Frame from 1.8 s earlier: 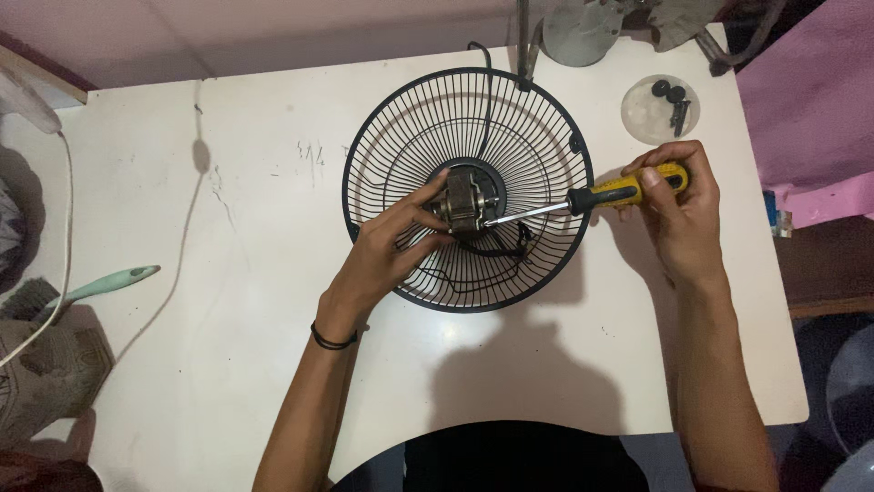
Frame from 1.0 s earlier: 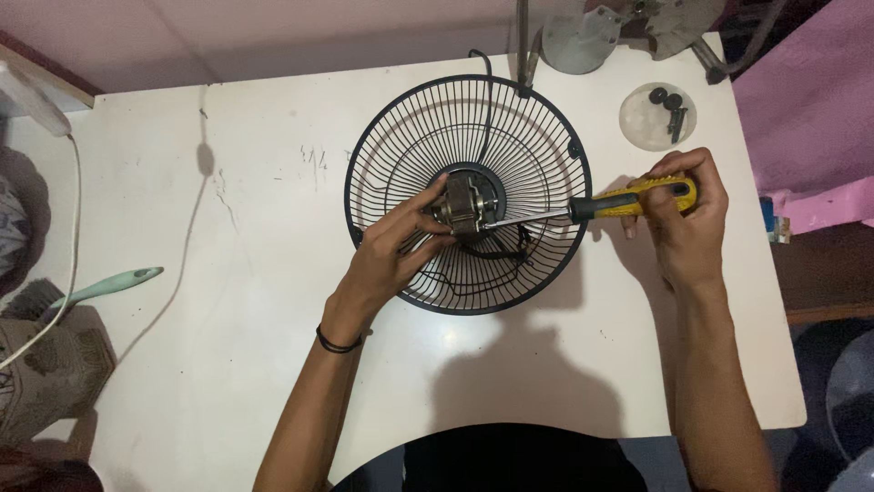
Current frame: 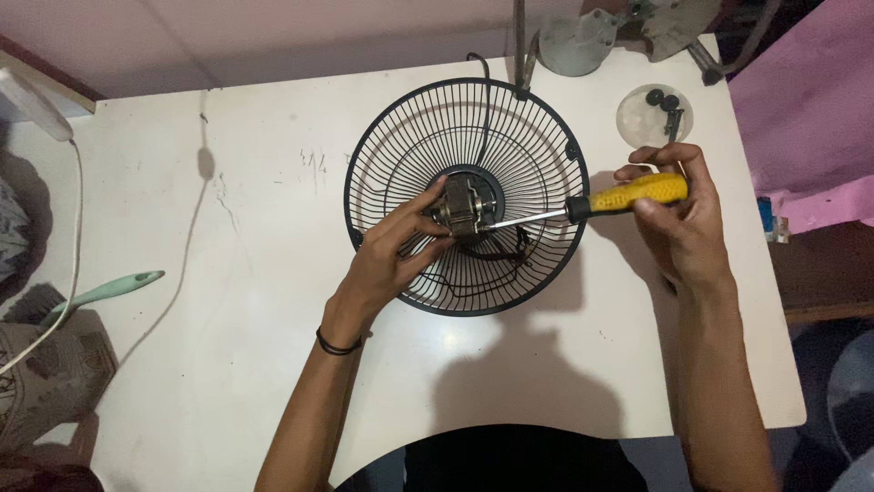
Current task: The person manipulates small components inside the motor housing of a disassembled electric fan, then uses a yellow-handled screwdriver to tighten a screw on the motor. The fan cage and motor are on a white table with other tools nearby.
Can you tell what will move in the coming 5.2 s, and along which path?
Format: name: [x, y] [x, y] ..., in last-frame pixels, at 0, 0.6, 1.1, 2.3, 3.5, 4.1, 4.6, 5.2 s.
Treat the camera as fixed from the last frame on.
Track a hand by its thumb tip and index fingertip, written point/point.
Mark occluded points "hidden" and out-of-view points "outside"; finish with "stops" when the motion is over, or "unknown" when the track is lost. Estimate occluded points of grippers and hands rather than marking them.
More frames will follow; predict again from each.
right hand: [633, 201]/[657, 159] [648, 178]/[646, 168] [638, 201]/[656, 159] [652, 179]/[659, 157] [667, 181]/[641, 169] [639, 203]/[652, 170] [627, 187]/[641, 164] [631, 185]/[646, 169]

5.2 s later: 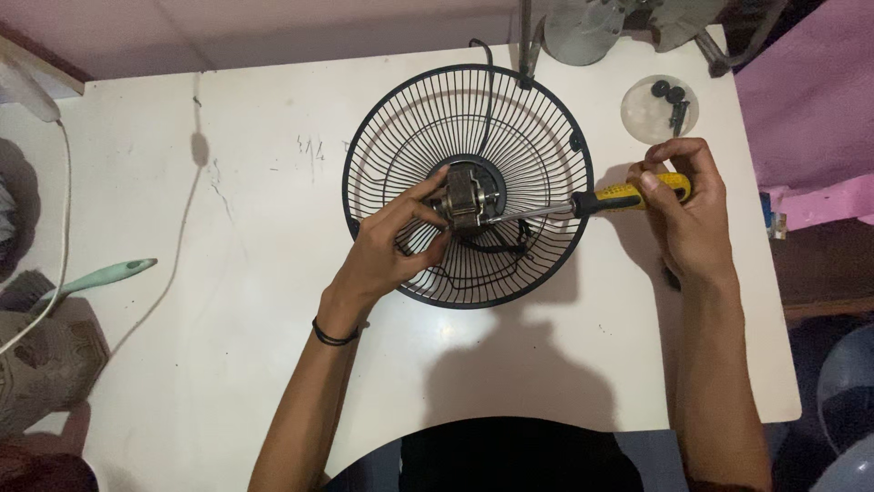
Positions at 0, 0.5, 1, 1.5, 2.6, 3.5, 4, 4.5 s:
yellow and black screwdriver: [597, 201] [608, 199] [613, 197] [622, 193] [607, 204] stops
long thin metal bolt: [483, 221] [488, 219] [490, 216] [498, 212] [486, 229] [492, 229] [491, 232] [500, 233]
left hand: [450, 241]/[441, 227] [450, 241]/[439, 227] [449, 240]/[440, 225] [450, 236]/[440, 219] [447, 231]/[437, 220] [445, 230]/[438, 216] [467, 247]/[456, 228] [494, 257]/[489, 242]
right hand: [639, 175]/[655, 159] [653, 170]/[668, 157] [662, 167]/[680, 155] [674, 162]/[693, 152] [648, 172]/[667, 162] [650, 173]/[669, 163] [652, 173]/[669, 163] [657, 168]/[673, 160]

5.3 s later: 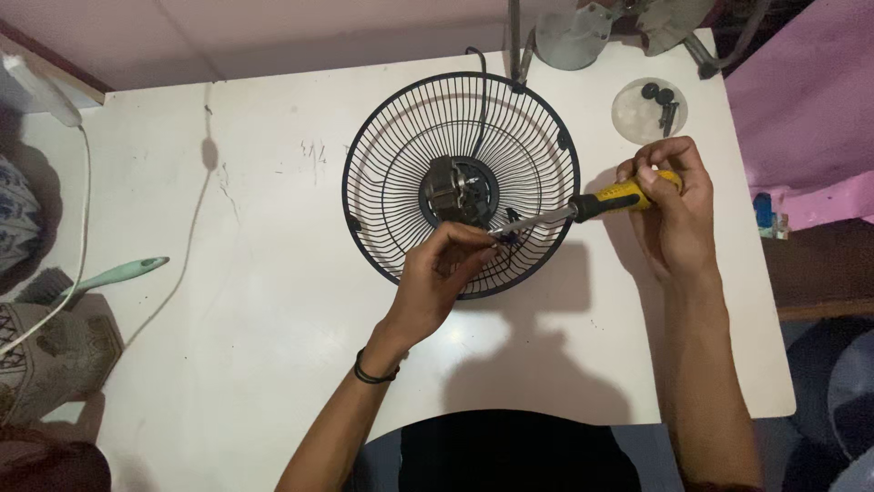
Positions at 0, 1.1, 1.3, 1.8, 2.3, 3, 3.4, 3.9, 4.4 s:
yellow and black screwdriver: [594, 204] [582, 255] [571, 248] [572, 247] [568, 252] [558, 245] stops
long thin metal bolt: [492, 235] [546, 257] [556, 261] [555, 250] [553, 248] [533, 179] [510, 139] [496, 96] [484, 90]
left hand: [486, 258]/[487, 246] [540, 274]/[546, 259] [547, 276]/[552, 260] [549, 264]/[553, 252] [546, 258]/[549, 244] [519, 198]/[518, 188] [494, 150]/[498, 145] [453, 118]/[464, 115] [455, 100]/[455, 96]
right hand: [640, 168]/[655, 158] [595, 222]/[605, 196] [581, 227]/[594, 203] [574, 231]/[587, 205] [599, 210]/[604, 196] [536, 175]/[523, 156] [527, 146]/[517, 125] [524, 109]/[520, 90] [508, 102]/[504, 83]

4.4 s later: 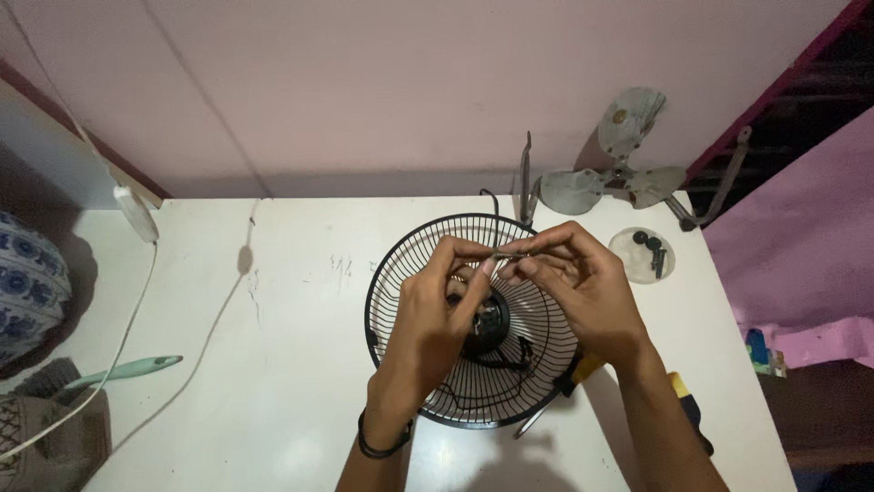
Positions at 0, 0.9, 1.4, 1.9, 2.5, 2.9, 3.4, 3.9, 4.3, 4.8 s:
long thin metal bolt: [512, 254] [518, 259] [518, 260] [520, 262] [519, 269] [525, 273] [519, 269] stops
left hand: [491, 262]/[489, 257] [485, 267]/[489, 256] [485, 270]/[489, 255] [487, 272]/[494, 259] [490, 278]/[497, 263] [495, 281]/[499, 266] [490, 279]/[494, 265] stops
right hand: [529, 263]/[526, 248] [538, 264]/[535, 253] [539, 262]/[540, 252] [538, 267]/[533, 255] [539, 262]/[533, 275] [553, 252]/[529, 285] [532, 292]/[534, 254] [529, 281]/[530, 263] [534, 275]/[532, 271] [531, 293]/[535, 263]

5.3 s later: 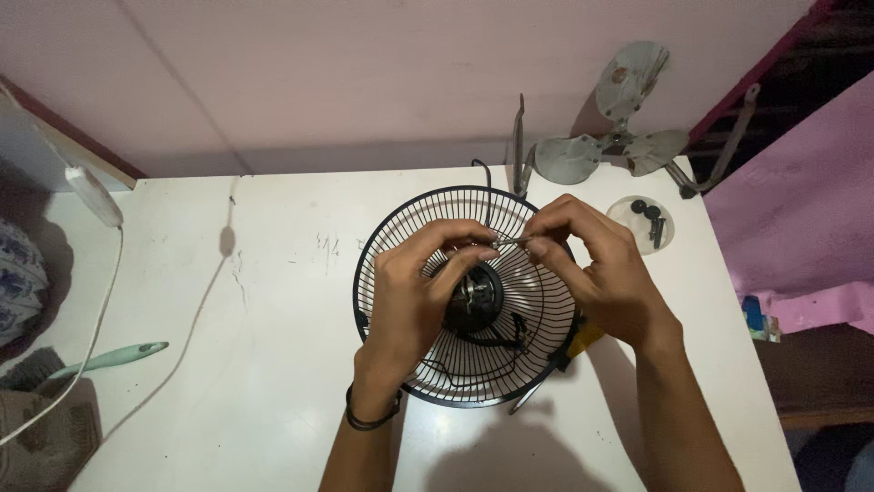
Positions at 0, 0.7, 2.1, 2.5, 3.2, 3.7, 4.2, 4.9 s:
right hand: [530, 247]/[530, 239] [517, 264]/[521, 228] [525, 243]/[528, 228] [526, 250]/[530, 227] [523, 250]/[535, 220] [523, 247]/[529, 228] [520, 249]/[524, 223] [523, 248]/[533, 232]

